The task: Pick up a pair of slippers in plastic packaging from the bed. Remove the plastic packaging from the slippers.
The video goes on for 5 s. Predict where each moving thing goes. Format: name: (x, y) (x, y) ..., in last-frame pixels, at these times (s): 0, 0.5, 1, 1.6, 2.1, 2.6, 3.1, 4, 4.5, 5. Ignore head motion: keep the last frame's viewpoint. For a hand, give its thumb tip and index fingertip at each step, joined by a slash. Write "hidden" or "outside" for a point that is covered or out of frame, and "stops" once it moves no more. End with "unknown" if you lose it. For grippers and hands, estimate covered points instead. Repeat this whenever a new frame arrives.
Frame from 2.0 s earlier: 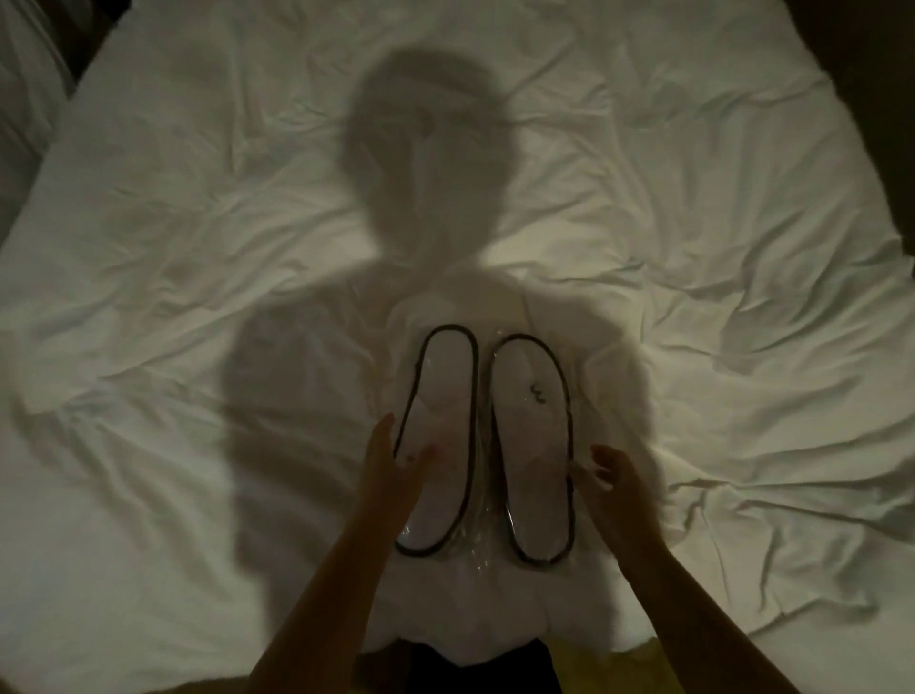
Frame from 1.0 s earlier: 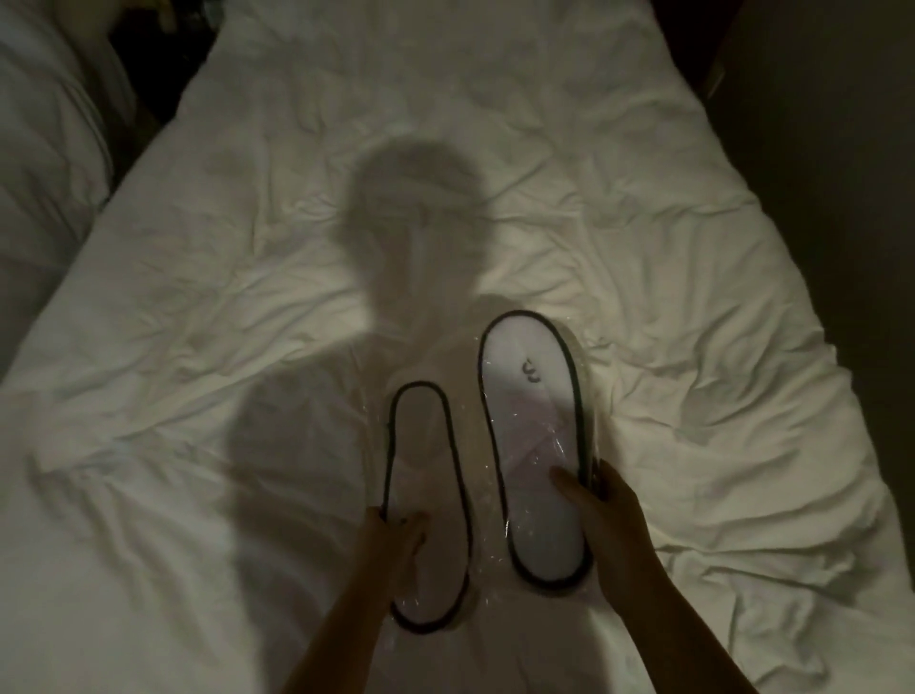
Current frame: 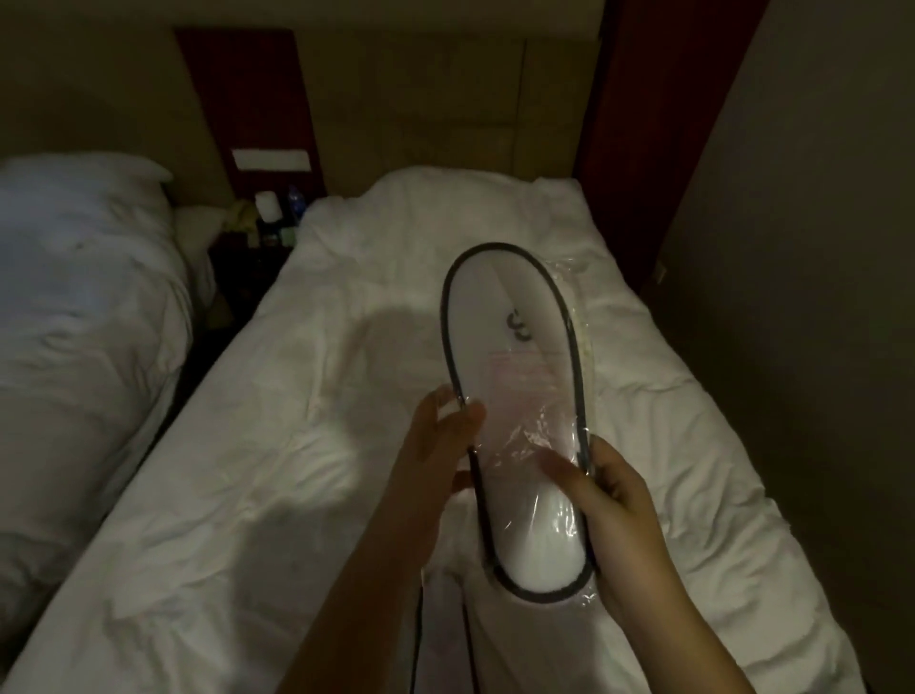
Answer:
white slipper with gray trim: (518, 419) (597, 35) hidden hidden hidden outside outside hidden hidden hidden
clear plastic slipper bag: (519, 422) (586, 23) hidden hidden hidden outside outside outside outside outside
left hand: (478, 401)/(490, 392) outside unknown
right hand: (539, 458)/(536, 430) (771, 81)/(683, 25) unknown

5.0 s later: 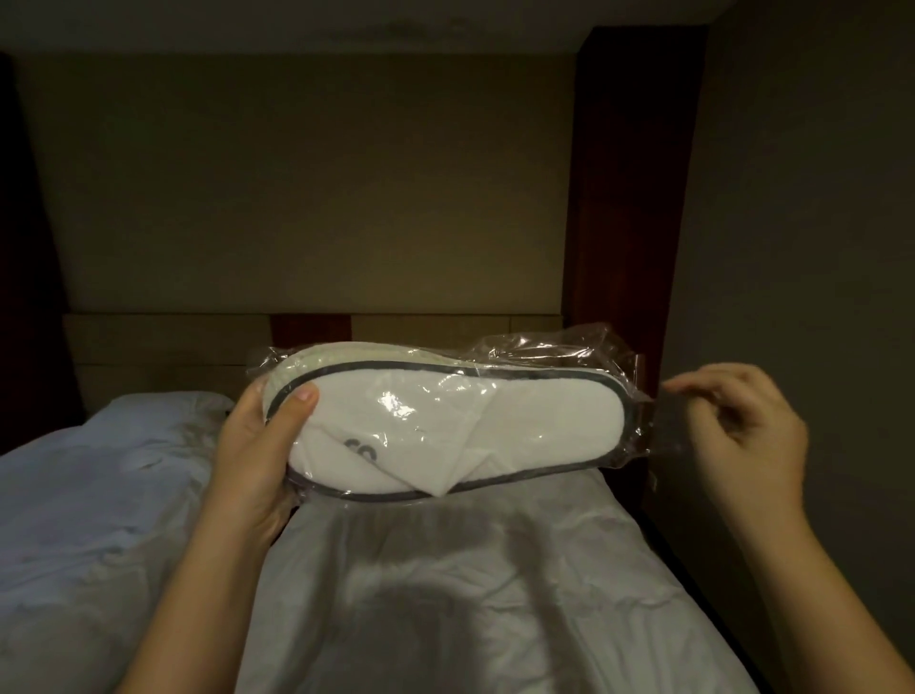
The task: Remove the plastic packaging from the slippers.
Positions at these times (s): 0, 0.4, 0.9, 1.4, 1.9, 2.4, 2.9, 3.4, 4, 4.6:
white slipper with gray trim: (379, 352) (378, 352) (382, 359) (397, 354) (480, 342) (471, 362) (496, 317) hidden hidden hidden
white slipper with gray trim: (450, 428) (450, 426) (449, 436) (474, 427) (544, 409) (544, 422) (566, 385) (591, 333) (521, 367) (479, 392)
clear plastic slipper bag: (455, 418) (452, 416) (446, 426) (454, 420) (436, 417) (398, 440) (322, 449) (378, 413) (485, 491) (479, 505)
left hand: (310, 389)/(309, 366) (313, 387)/(304, 361) (312, 394)/(315, 372) (314, 386)/(327, 366) (312, 395)/(312, 364) (266, 445)/(288, 428) (273, 455)/(243, 474) (327, 450)/(355, 434) (479, 454)/(458, 428) (456, 414)/(459, 388)
right hand: (692, 393)/(664, 382) (642, 399)/(629, 382) (615, 413)/(599, 396) (604, 402)/(586, 404) (684, 363)/(669, 357) (672, 363)/(658, 360) (706, 347)/(696, 343) (736, 348)/(728, 342) (654, 381)/(645, 375) (574, 468)/(571, 448)

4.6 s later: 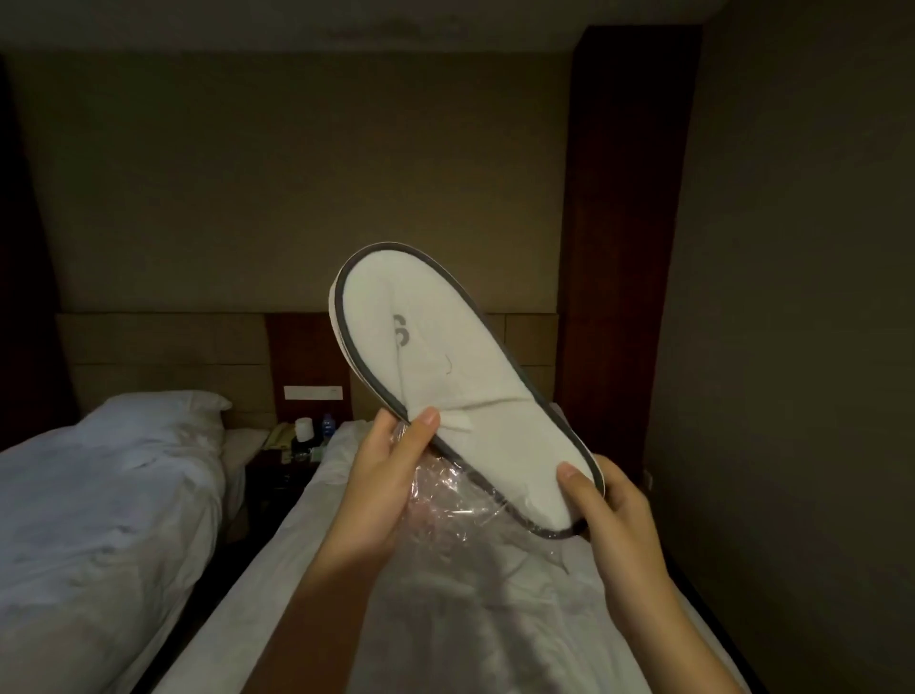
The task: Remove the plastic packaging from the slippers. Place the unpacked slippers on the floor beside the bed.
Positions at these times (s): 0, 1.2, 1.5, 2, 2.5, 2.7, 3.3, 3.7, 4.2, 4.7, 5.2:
white slipper with gray trim: hidden (428, 423) (450, 436) (443, 431) (417, 418) (423, 422) (441, 447) (421, 516) (453, 540) (489, 544) (540, 610)
white slipper with gray trim: (460, 391) (564, 424) (542, 445) (529, 462) (594, 404) (558, 416) (532, 464) (502, 509) (528, 511) (583, 527) (586, 525)
clear plastic slipper bag: (457, 504) (393, 547) (410, 553) (413, 543) (415, 534) (428, 547) (397, 572) (386, 561) (412, 577) (454, 556) (485, 563)
left hand: (434, 413)/(439, 387) (399, 428)/(414, 406) (411, 442)/(454, 440) unknown
right hand: (555, 466)/(553, 447) (591, 382)/(602, 362) (562, 392)/(566, 377) (542, 407)/(539, 388) (626, 371)/(640, 354) (591, 385)/(609, 365) (551, 417)/(561, 398) (513, 468)/(517, 436) (540, 462)/(543, 436) (592, 465)/(586, 448) (609, 468)/(602, 445)

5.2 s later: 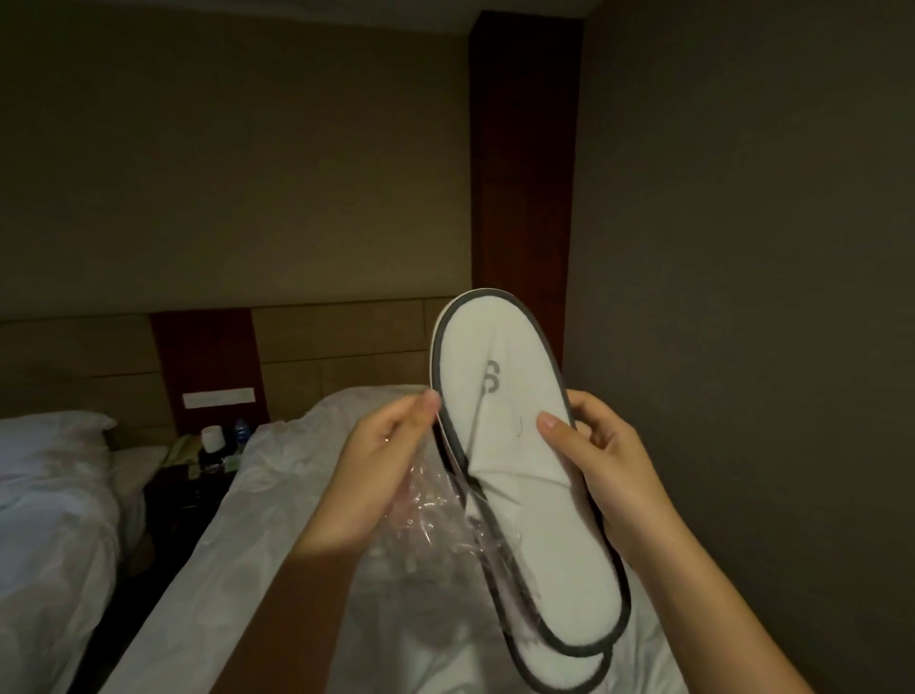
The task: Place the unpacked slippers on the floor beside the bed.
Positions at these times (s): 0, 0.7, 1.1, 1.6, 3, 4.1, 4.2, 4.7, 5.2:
white slipper with gray trim: (493, 551) (632, 493) (614, 528) (776, 543) outside outside outside outside outside
white slipper with gray trim: (526, 469) (508, 503) (492, 546) (631, 543) outside outside outside outside outside
clear plastic slipper bag: (440, 518) (449, 555) (433, 602) (573, 590) outside outside outside outside outside
left hand: (441, 396)/(465, 407) (450, 434)/(471, 434) (431, 474)/(452, 478) (566, 463)/(585, 466) outside outside outside outside outside/(909, 476)
right hand: (542, 417)/(533, 399) (658, 417)/(693, 361) (642, 455)/(655, 423) (826, 471)/(832, 435) outside outside outside outside outside

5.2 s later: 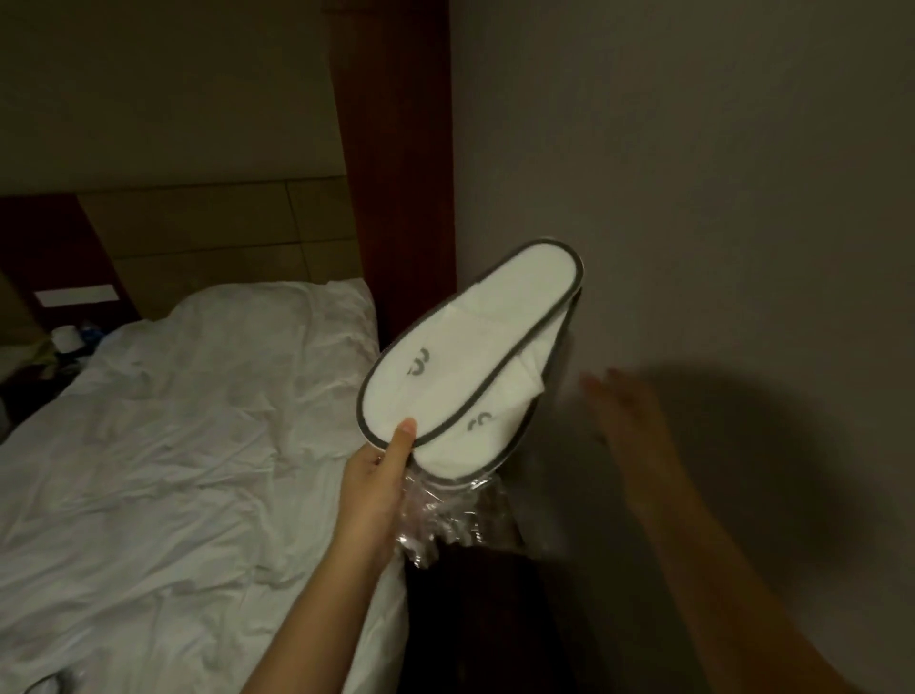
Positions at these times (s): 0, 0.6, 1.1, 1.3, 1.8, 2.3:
white slipper with gray trim: (469, 343) (509, 344) (441, 364) (449, 386) (433, 387) (462, 471)
white slipper with gray trim: (512, 396) (572, 369) (557, 360) (536, 371) (525, 388) (534, 465)
clear plastic slipper bag: (450, 518) (491, 581) (442, 574) (442, 582) (431, 566) (472, 632)
left hand: (412, 423)/(425, 427) (462, 455)/(472, 451) (413, 474)/(417, 479) (419, 488)/(424, 490) (406, 482)/(405, 492) (445, 555)/(451, 564)
right hand: (576, 378)/(591, 373) (537, 392)/(570, 356) (577, 388)/(586, 367) (553, 401)/(561, 377) (541, 414)/(549, 398) (550, 492)/(553, 472)

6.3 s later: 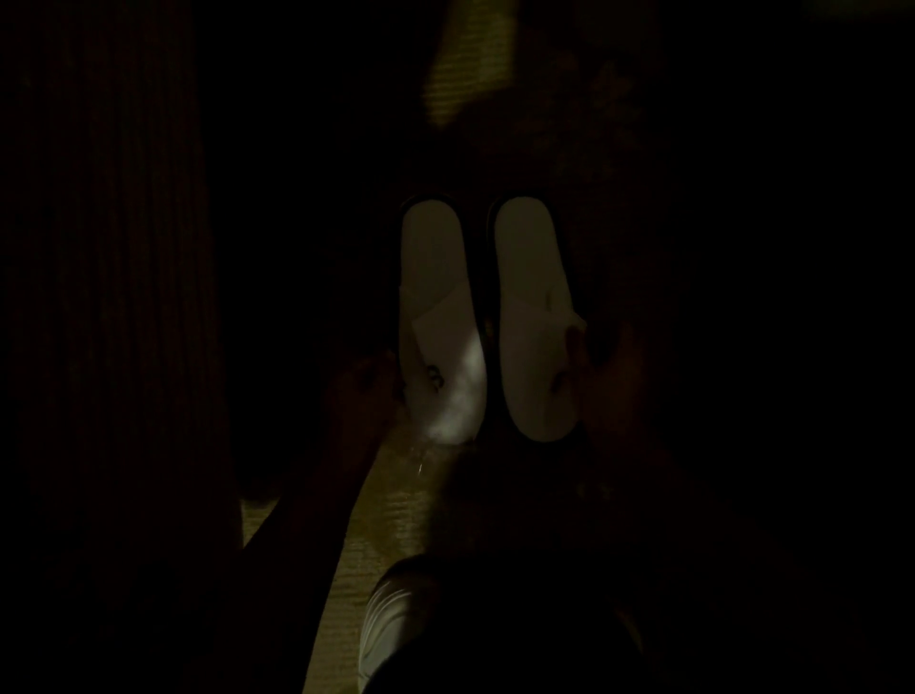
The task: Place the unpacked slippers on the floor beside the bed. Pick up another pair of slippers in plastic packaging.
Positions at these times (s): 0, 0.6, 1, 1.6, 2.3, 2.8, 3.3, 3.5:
clear plastic slipper bag: (436, 461) (517, 351) hidden hidden hidden hidden hidden hidden
left hand: (386, 358)/(397, 373) (358, 54)/(398, 209) unknown
right hand: (569, 330)/(593, 326) outside unknown

